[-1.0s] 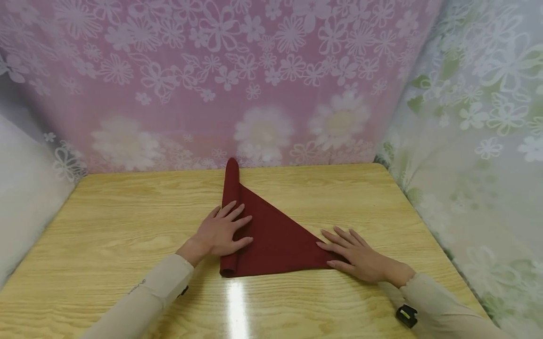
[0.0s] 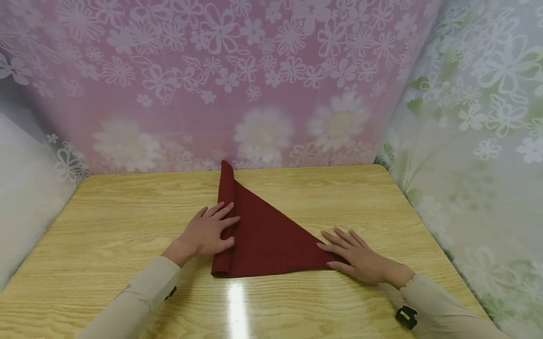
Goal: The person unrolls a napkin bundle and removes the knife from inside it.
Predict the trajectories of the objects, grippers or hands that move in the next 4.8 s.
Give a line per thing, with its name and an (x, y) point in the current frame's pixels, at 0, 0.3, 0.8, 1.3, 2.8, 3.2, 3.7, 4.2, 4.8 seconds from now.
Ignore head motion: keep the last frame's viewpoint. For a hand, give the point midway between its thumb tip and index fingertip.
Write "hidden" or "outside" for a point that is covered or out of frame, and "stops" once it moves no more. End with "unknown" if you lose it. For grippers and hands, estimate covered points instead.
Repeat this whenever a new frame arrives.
dark red cloth napkin: (260, 236) (257, 235) (254, 236) hidden (254, 236) (254, 236) (253, 235) (250, 236) (246, 235)
left hand: (242, 227) (234, 224) (226, 225) unknown

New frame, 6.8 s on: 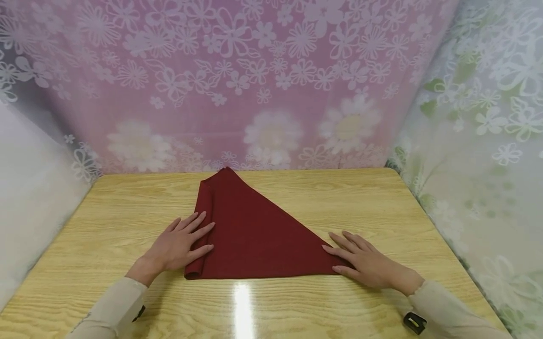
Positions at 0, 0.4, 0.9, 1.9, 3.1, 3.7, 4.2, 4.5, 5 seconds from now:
dark red cloth napkin: (250, 236) (253, 236) (268, 235) (268, 234) (265, 233) (262, 232) stops
left hand: (219, 234) (224, 234) (237, 234) (234, 231) (224, 230) (221, 233) (219, 232) stops
right hand: (334, 256) (338, 257) (354, 258) (355, 253) unknown

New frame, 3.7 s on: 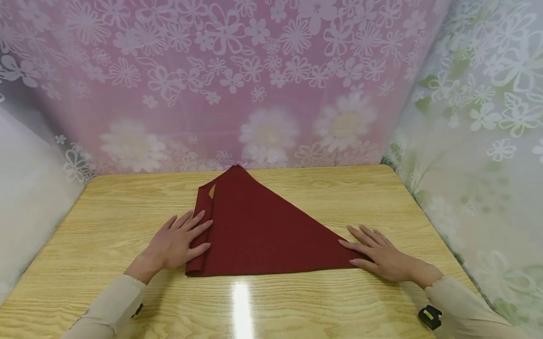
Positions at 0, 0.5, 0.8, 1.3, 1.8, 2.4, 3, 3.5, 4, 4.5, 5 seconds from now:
gold table knife: (211, 192) (211, 192) (211, 193) (210, 193) (210, 193) (209, 193) (206, 194) (202, 195) (197, 196) (193, 198) (193, 198)
left hand: (217, 233) (215, 232) (213, 232) (212, 232) (225, 232) (219, 233) (211, 232) (204, 232) (199, 234) (190, 234) (190, 235)

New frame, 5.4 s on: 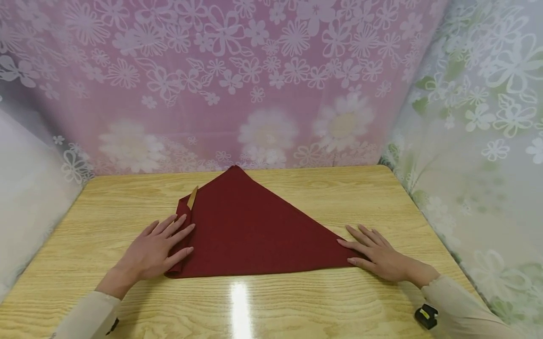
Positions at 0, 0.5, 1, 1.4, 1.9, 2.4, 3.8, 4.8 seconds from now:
gold table knife: (192, 199) (192, 199) (191, 200) (189, 201) (187, 202) (187, 202) (186, 202) (179, 205)
left hand: (199, 237) (207, 237) (196, 238) (192, 237) (187, 237) (186, 238) (194, 239) (180, 240)

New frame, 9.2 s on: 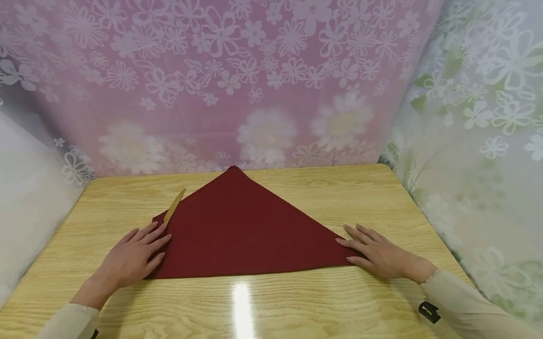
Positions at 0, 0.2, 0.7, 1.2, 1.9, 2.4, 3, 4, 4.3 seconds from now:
left hand: (175, 245) (176, 245) (173, 245) (167, 245) (160, 248) (161, 248) (166, 251) (161, 251) (158, 250)

